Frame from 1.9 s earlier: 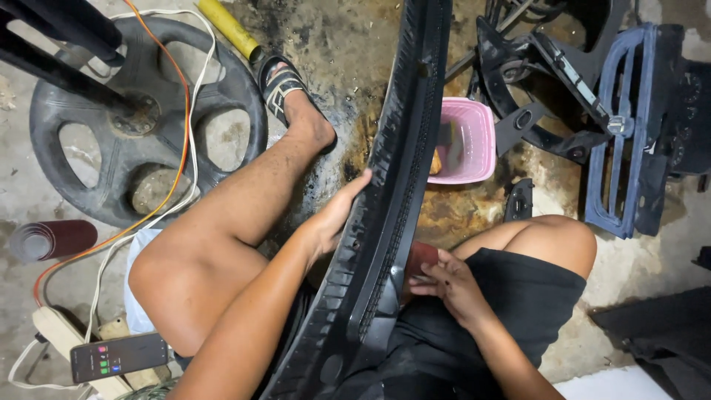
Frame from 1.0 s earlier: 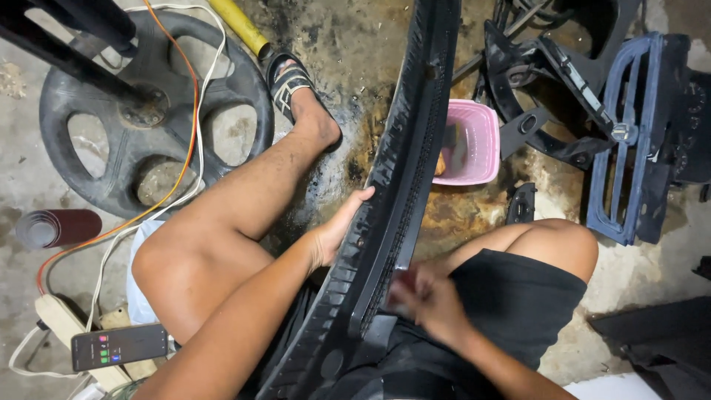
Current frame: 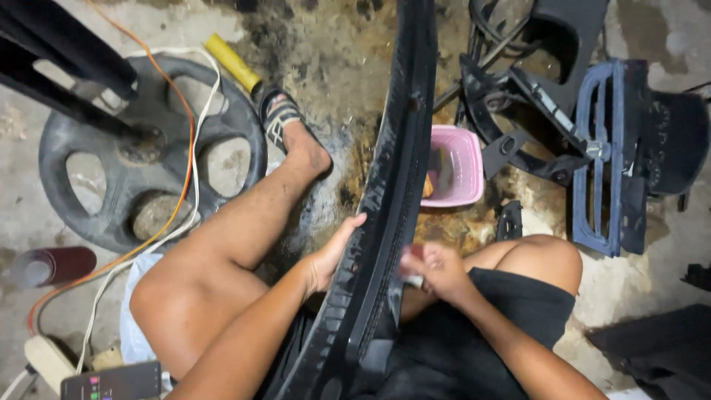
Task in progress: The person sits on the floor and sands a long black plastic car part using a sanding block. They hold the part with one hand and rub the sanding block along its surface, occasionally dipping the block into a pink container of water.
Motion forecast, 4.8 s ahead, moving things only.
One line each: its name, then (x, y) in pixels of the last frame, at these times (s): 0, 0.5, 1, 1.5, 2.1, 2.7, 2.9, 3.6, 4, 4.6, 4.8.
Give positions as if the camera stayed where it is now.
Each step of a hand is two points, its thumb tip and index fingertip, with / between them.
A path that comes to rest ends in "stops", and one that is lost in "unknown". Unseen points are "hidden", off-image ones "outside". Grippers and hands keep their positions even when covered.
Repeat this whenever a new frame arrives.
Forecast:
small reddish-brown sanding block: (412, 259) (414, 258) (431, 189) (442, 122) hidden hidden hidden hidden hidden hidden (432, 232)
left hand: (361, 212)/(381, 242) (368, 216)/(387, 253) (371, 215)/(390, 247) (367, 212)/(370, 230) (367, 214)/(388, 242) (361, 210)/(374, 230) (366, 214)/(386, 245) (368, 218)/(368, 224) (372, 215)/(375, 224) (370, 215)/(365, 214) (373, 216)/(369, 216)
right hand: (402, 261)/(415, 267) (401, 249)/(408, 253) (419, 188)/(420, 191) (443, 119)/(440, 109) (418, 225)/(409, 221) (408, 179)/(406, 160) (397, 259)/(388, 237) (404, 198)/(402, 179) (435, 164)/(433, 163) (394, 277)/(386, 261) (440, 238)/(428, 233)

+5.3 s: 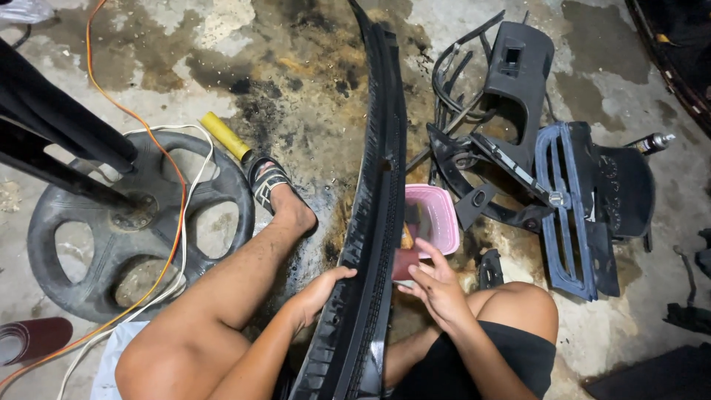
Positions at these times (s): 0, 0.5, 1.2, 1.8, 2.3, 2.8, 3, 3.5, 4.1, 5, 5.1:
long black plastic car cowl panel: (372, 247) (379, 230) stops
small reddish-brown sanding block: (405, 264) (390, 247) (385, 246) (380, 251) (381, 249) (381, 254) (378, 253) (375, 249) (373, 254) stops
left hand: (354, 269)/(353, 270) (380, 273)/(377, 233) (380, 268)/(383, 248) (385, 275)/(382, 243) (379, 268)/(378, 248) (385, 277)/(385, 258) (384, 277)/(384, 256) (367, 273)/(380, 247) (368, 265)/(360, 237) (360, 249)/(359, 243) (358, 248)/(358, 241)
right hand: (410, 267)/(414, 242) (395, 253)/(403, 238) (399, 259)/(394, 237) (388, 266)/(386, 249) (394, 264)/(390, 248) (397, 255)/(388, 249) (394, 259)/(388, 250) (379, 257)/(379, 248) (380, 258)/(379, 254) (558, 245)/(517, 243) (451, 233)/(424, 228)

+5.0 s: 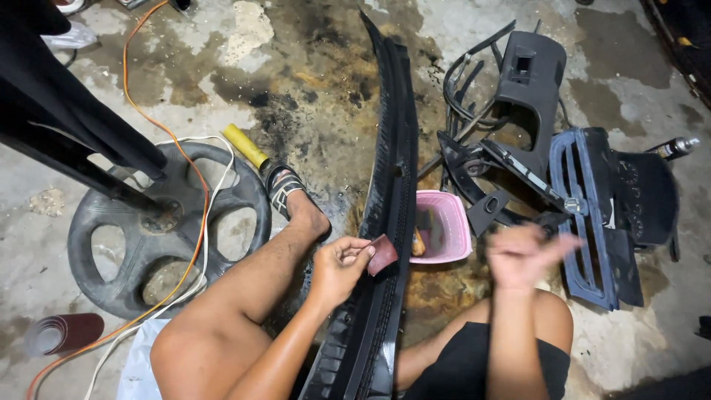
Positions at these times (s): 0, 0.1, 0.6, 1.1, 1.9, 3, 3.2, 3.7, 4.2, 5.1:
long black plastic car cowl panel: (388, 234) (388, 234) (383, 250) stops
small reddish-brown sanding block: (381, 254) (380, 253) (428, 213) hidden hidden hidden hidden hidden hidden hidden
left hand: (370, 248)/(370, 243) (369, 247)/(369, 241) (370, 266)/(343, 233) (372, 271)/(365, 246) (366, 270)/(360, 248) (369, 270)/(363, 249) (368, 271)/(366, 250) (362, 272)/(364, 254) (370, 269)/(360, 251) (372, 270)/(372, 250)
right hand: (566, 243)/(525, 243) (459, 233)/(432, 228) (424, 217)/(427, 202) (403, 238)/(397, 222) (405, 227)/(395, 211) (412, 214)/(405, 200) (399, 262)/(390, 241) (406, 201)/(399, 187) (394, 297)/(386, 275) (399, 250)/(394, 236)

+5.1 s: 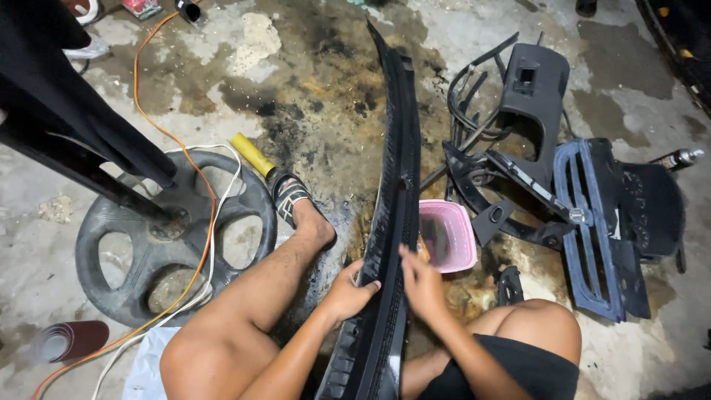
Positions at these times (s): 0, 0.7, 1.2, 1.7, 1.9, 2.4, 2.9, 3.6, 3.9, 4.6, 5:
small reddish-brown sanding block: hidden (439, 283) (415, 285) (410, 288) (411, 289) (409, 295) (440, 250) (433, 212) hidden hidden hidden
left hand: (378, 281)/(377, 261) (403, 274)/(400, 247) (407, 284)/(408, 270) (405, 285)/(406, 272) (406, 288)/(404, 274) (402, 282)/(406, 282) (378, 285)/(356, 242) (375, 277)/(363, 244) (375, 280)/(365, 246) stops
right hand: (405, 261)/(399, 246) (446, 287)/(443, 263) (426, 278)/(422, 272) (412, 286)/(410, 268) (411, 288)/(410, 270) (411, 300)/(409, 279) (436, 248)/(440, 238) (434, 209)/(439, 201) (402, 263)/(395, 243) (412, 217)/(403, 203) (399, 354)/(387, 325)

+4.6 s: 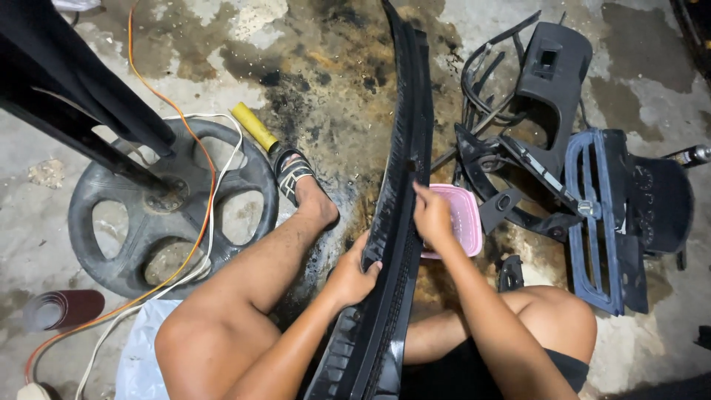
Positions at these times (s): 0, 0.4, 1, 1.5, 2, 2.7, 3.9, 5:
small reddish-brown sanding block: hidden hidden hidden hidden (415, 326) (379, 361) (380, 354) (376, 371)
left hand: (380, 261)/(373, 228) (377, 257)/(371, 231) (376, 259)/(375, 230) (373, 260)/(372, 231) (375, 260)/(374, 230) (376, 262)/(377, 237) (377, 259)/(381, 253) (377, 259)/(382, 253)
right hand: (420, 198)/(411, 184) (401, 335)/(390, 306) (394, 390)/(376, 358) (378, 393)/(366, 362) (422, 328)/(408, 311) (386, 381)/(382, 374) (376, 383)/(368, 371) (375, 393)/(379, 396)

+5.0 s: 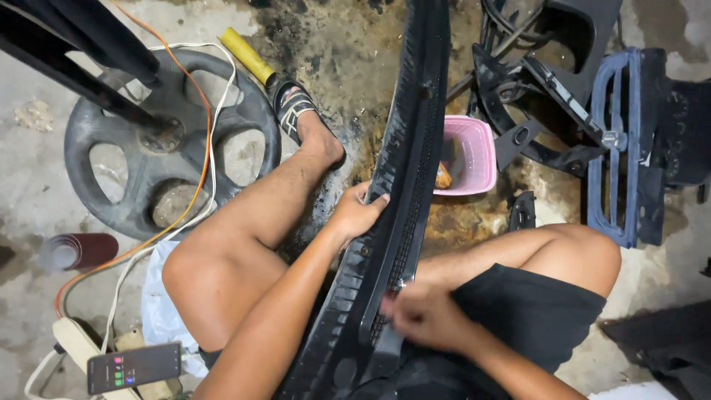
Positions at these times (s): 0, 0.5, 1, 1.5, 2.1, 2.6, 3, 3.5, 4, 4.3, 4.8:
small reddish-brown sanding block: (390, 302) (406, 254) (425, 155) (428, 150) (427, 259) (460, 196) (449, 172) (447, 162) (406, 214) (421, 184) (424, 133)
right hand: (390, 322)/(393, 324) (406, 280)/(403, 274) (425, 162)/(420, 154) (429, 157)/(424, 149) (434, 270)/(431, 259) (467, 198)/(466, 181) (451, 171)/(448, 167) (450, 161)/(450, 156) (411, 229)/(402, 220) (422, 195)/(417, 189) (427, 141)/(424, 134)

